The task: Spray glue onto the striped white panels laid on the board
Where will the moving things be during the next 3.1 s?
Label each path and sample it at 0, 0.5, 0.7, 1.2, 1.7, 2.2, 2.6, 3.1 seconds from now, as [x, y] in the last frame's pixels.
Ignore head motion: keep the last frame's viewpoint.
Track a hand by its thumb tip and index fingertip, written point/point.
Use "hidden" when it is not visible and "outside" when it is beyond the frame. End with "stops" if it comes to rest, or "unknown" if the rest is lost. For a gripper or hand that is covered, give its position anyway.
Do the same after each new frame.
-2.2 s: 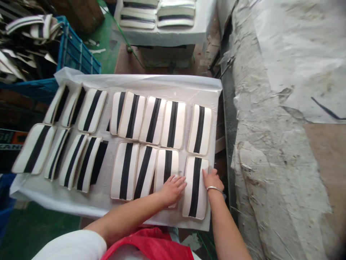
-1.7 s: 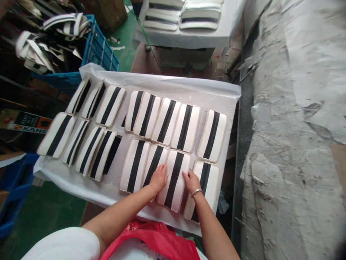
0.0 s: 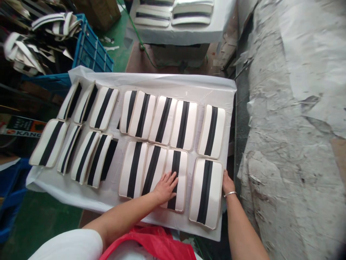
white panel with black stripe: [98, 160] [98, 160] [98, 160] [98, 160] [98, 160] [98, 160] [96, 157] [106, 155]
left hand: [176, 194]/[178, 179] [169, 188]/[172, 176] [170, 188]/[174, 176] [170, 189]/[175, 176] [147, 182]/[151, 170] [126, 181]/[132, 169] [100, 168]/[104, 156] [111, 169]/[113, 158]

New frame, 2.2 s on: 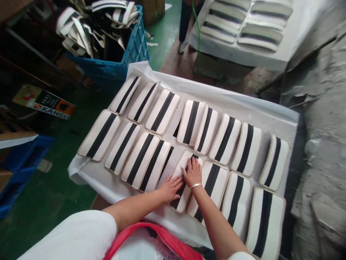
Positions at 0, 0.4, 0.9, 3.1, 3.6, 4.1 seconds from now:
white panel with black stripe: [154, 166] [153, 165] [162, 164] [167, 160] [170, 156] [170, 156]
left hand: [181, 197]/[184, 184] [155, 177]/[157, 164] [163, 180]/[164, 167] [154, 174]/[157, 161] [145, 156]/[148, 145] [126, 140]/[131, 137]
right hand: [184, 168]/[190, 159] [167, 157]/[171, 155] [174, 158]/[176, 162] [175, 156]/[180, 159] [164, 146]/[167, 139] [137, 134]/[137, 128]

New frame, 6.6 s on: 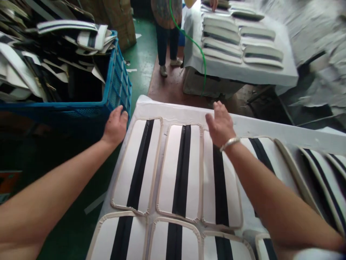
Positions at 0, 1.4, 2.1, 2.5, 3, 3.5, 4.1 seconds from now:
white panel with black stripe: [221, 181] [221, 181] [214, 175] [217, 178] stops
white panel with black stripe: [265, 162] [265, 162] [265, 162] [265, 162] [300, 190] [276, 189] [260, 186]
white panel with black stripe: [297, 177] [297, 177] [297, 177] [297, 177] [297, 177] [297, 177] [295, 188]
left hand: [126, 114]/[124, 108] [171, 186]/[174, 168] [205, 201]/[205, 178] [214, 235]/[215, 206] [261, 208]/[247, 194] [246, 193]/[247, 198] [261, 199]/[256, 180]

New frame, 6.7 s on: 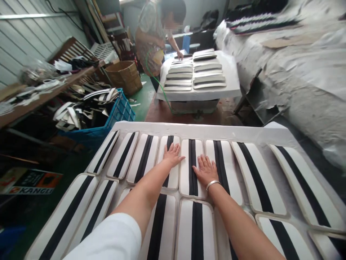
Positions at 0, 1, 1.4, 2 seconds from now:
left hand: [183, 155]/[180, 146] [193, 199]/[196, 176] [196, 198]/[199, 182] [230, 207]/[225, 190]
right hand: [194, 166]/[198, 157] [195, 165]/[198, 157] [234, 168]/[238, 159] [254, 166]/[257, 159]

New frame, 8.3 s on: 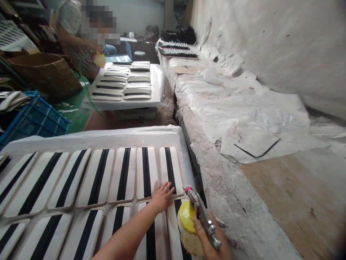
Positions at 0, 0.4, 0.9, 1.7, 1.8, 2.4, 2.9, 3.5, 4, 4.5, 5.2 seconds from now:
glue spray gun with yellow-lidded cup: [196, 222] [192, 219] [195, 222] [188, 224] [190, 222] [189, 229] [190, 241] outside outside outside outside
left hand: [174, 202]/[175, 189] [174, 203]/[175, 189] [172, 203]/[174, 189] [154, 190]/[157, 183] [154, 191]/[157, 183] [155, 193]/[157, 182] [154, 193]/[157, 183] [153, 193]/[154, 182] [153, 194]/[154, 184] [155, 205]/[153, 185] [155, 205]/[153, 185]
right hand: [196, 220]/[194, 206] [192, 216]/[191, 204] [196, 217]/[195, 205] [187, 220]/[186, 206] [189, 219]/[188, 206] [188, 226]/[189, 211] [190, 238]/[187, 223] outside/[191, 249] outside outside outside

